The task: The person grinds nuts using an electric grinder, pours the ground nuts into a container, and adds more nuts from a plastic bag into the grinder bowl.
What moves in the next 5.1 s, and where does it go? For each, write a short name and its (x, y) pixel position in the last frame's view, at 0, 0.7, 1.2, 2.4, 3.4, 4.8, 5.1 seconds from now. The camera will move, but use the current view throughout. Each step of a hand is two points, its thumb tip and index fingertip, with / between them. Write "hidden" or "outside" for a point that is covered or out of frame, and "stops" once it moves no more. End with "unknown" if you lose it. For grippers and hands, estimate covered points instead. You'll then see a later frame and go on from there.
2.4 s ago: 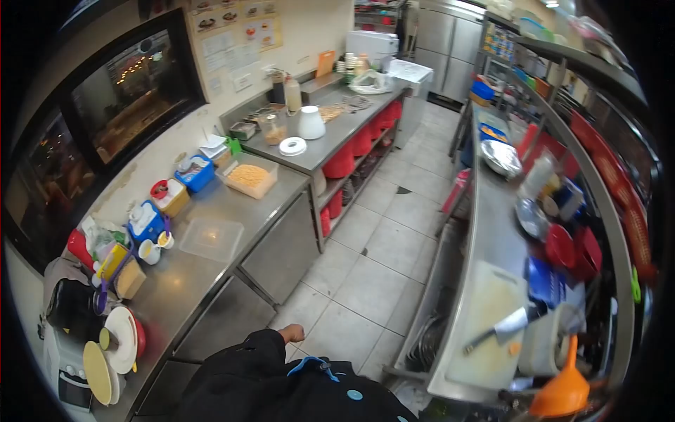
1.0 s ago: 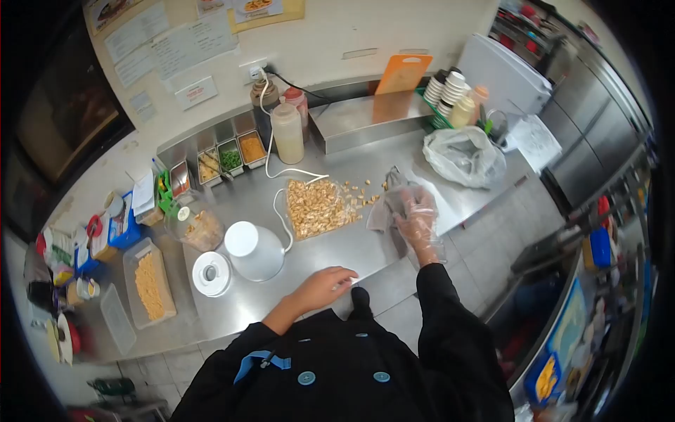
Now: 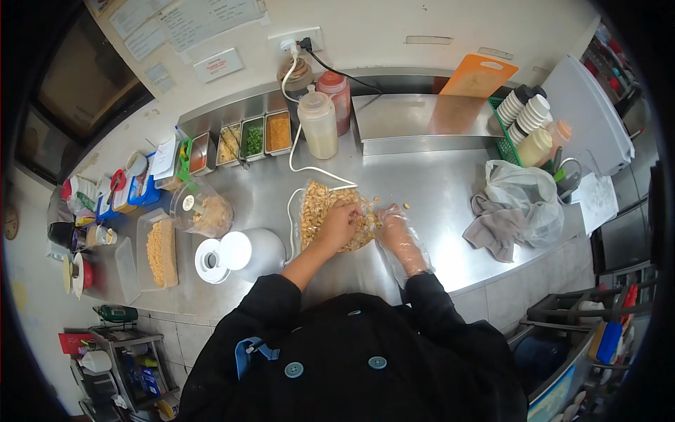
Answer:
left hand: (353, 222)/(359, 208) (350, 232)/(352, 214) (343, 229)/(340, 209) (342, 230)/(341, 209) (305, 214)/(301, 189) (288, 251)/(272, 222) (252, 262)/(233, 234)
right hand: (375, 227)/(376, 213) (364, 210)/(364, 200) (373, 192)/(369, 182) (376, 227)/(377, 226) (349, 187)/(357, 184) (352, 257)/(352, 252) (358, 226)/(360, 225)

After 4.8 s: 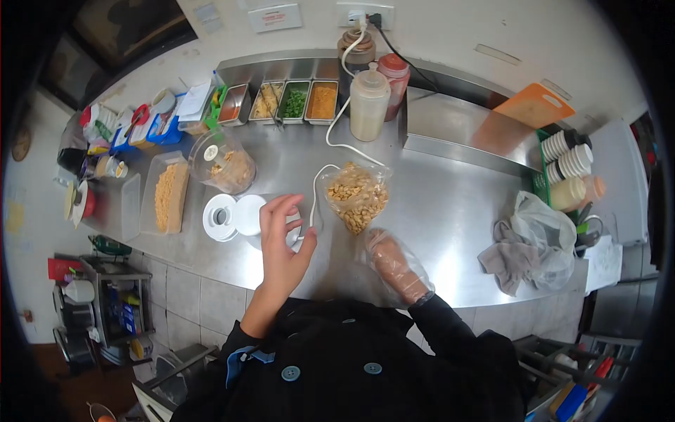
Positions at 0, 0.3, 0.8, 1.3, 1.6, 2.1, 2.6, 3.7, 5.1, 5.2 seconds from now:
white grinder motor unit: (256, 218) (256, 218) (256, 218) (256, 218) (256, 218) (256, 218) (256, 218) (256, 218) (269, 216) (273, 217)
round white grinder lid: (221, 217) (221, 217) (221, 217) (218, 219) (217, 228) (222, 228) (211, 152) stops
left hand: (311, 232)/(303, 198) (271, 236)/(258, 203) (172, 224)/(164, 204) (219, 242)/(208, 194) (206, 256)/(206, 211) (218, 254)/(225, 209) (204, 178)/(207, 119) (473, 240)/(453, 202) (260, 242)/(254, 190) (264, 243)/(256, 192)
right hand: (369, 249)/(369, 245) (382, 219)/(384, 219) (304, 193)/(293, 185) (302, 226)/(319, 232) (309, 222)/(325, 228) (312, 227)/(321, 230) (335, 238)/(341, 238) (507, 272)/(512, 264) (236, 244)/(265, 197) (244, 231)/(281, 195)

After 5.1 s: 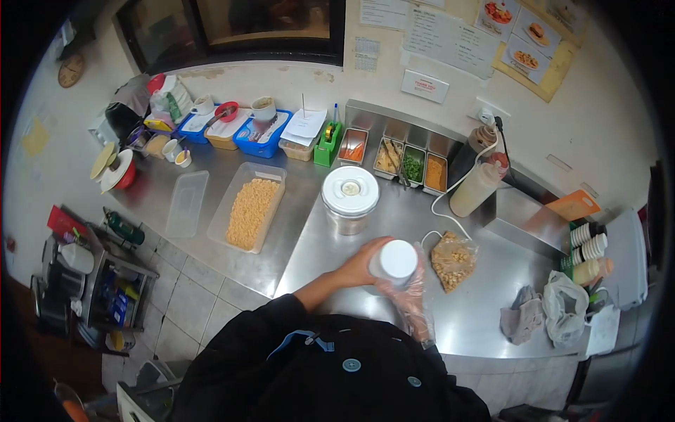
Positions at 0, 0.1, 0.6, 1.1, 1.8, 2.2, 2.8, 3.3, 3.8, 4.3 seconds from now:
white grinder motor unit: (394, 265) (399, 266) (376, 176) (352, 179) (339, 198) (352, 204) (351, 200) (347, 203) (340, 207) (340, 207)
left hand: (389, 286)/(389, 238) (394, 288)/(396, 241) (376, 193)/(361, 140) (357, 183)/(344, 140) (334, 107)/(343, 93) (412, 158)/(404, 154) (409, 151)/(410, 141) (405, 160)/(406, 148) (398, 162)/(401, 148) (398, 161)/(401, 147)
right hand: (377, 285)/(406, 248) (387, 274)/(419, 249) (362, 162)/(397, 140) (341, 152)/(362, 133) (328, 149)/(343, 136) (332, 151)/(344, 137) (336, 151)/(347, 139) (332, 156)/(344, 142) (332, 163)/(343, 148) (335, 166)/(347, 150)

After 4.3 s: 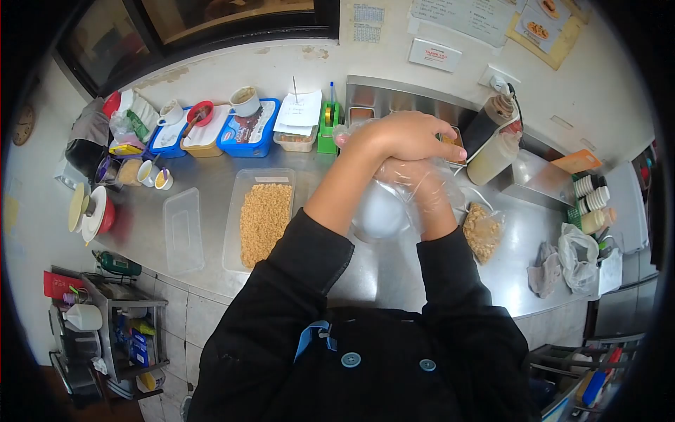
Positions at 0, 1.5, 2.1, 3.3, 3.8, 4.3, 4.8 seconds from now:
white grinder motor unit: (382, 209) (363, 211) (354, 213) (368, 211) (349, 215) (340, 213) (341, 203)
left hand: (466, 163)/(451, 138) (197, 273)/(190, 268) (225, 277)/(219, 273) (313, 324)/(312, 316) (213, 293)/(199, 294) (209, 277)/(199, 290) (213, 275)/(202, 290)
right hand: (372, 164)/(377, 142) (342, 178)/(343, 149) (334, 169)/(338, 148) (343, 171)/(349, 150) (343, 170)/(336, 153) (307, 135)/(331, 113) (327, 144)/(333, 143)

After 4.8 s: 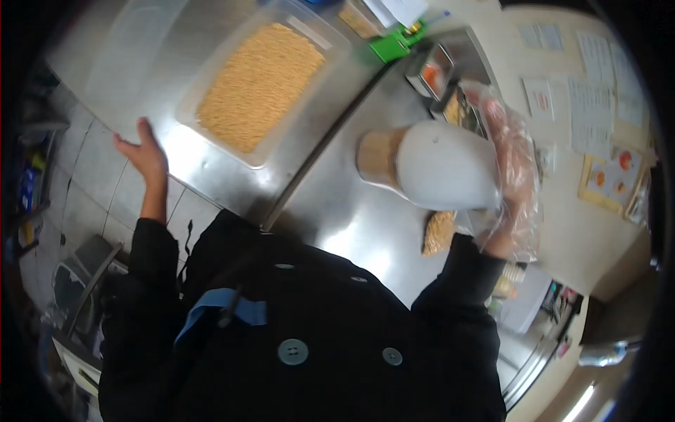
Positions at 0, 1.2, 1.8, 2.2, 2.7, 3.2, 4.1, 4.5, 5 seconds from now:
white grinder motor unit: (448, 166) (438, 151) (447, 173) (450, 176) (449, 172) (473, 188) (466, 252) (505, 203) (494, 250)
clear grinder bowl with nuts: (380, 158) (380, 158) (380, 158) (380, 158) (380, 158) (380, 158) (403, 198) (418, 233) (407, 219)
right hand: (501, 109)/(480, 97) (507, 115)/(467, 91) (516, 113)/(490, 93) (519, 112)/(495, 93) (508, 110)/(492, 86) (496, 190)/(517, 174) (529, 273)/(516, 238) (573, 235)/(559, 191) (572, 265)/(565, 201)

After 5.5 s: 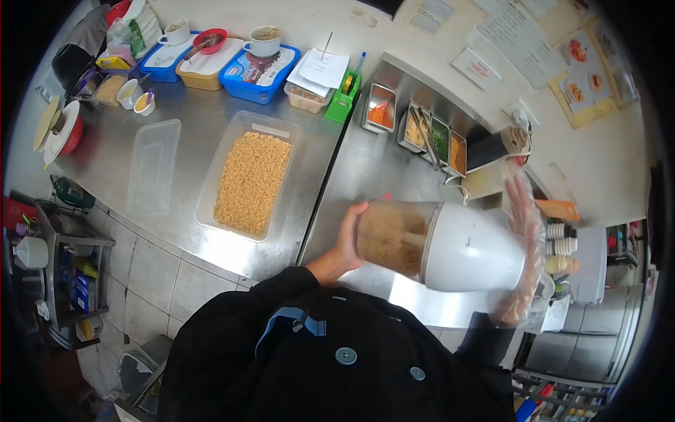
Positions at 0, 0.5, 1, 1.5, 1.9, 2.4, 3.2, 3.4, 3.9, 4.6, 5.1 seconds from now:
white grinder motor unit: (474, 249) (468, 188) (465, 196) (490, 240) (471, 256) (452, 173) (474, 217) (475, 203) (472, 194) (440, 181) (420, 179)
clear grinder bowl with nuts: (393, 236) (405, 250) (399, 249) (401, 244) (387, 243) (398, 244) (392, 246) (397, 247) (399, 244) (377, 198) (374, 201)
left hand: (364, 200)/(394, 197) (386, 222)/(423, 234) (379, 216)/(418, 225) (375, 207)/(409, 221) (369, 205)/(402, 217) (377, 221)/(417, 230) (375, 214)/(410, 224) (378, 216)/(415, 226) (377, 215)/(414, 223) (357, 177)/(374, 181) (379, 205)/(383, 154)
right hand: (537, 234)/(518, 191) (517, 143)/(489, 113) (533, 153)/(499, 122) (551, 204)/(513, 147) (544, 183)/(517, 147) (529, 131)/(496, 102) (520, 150)/(491, 120) (509, 124)/(476, 103) (500, 113)/(466, 102) (463, 184)/(475, 149) (435, 180)/(465, 116)

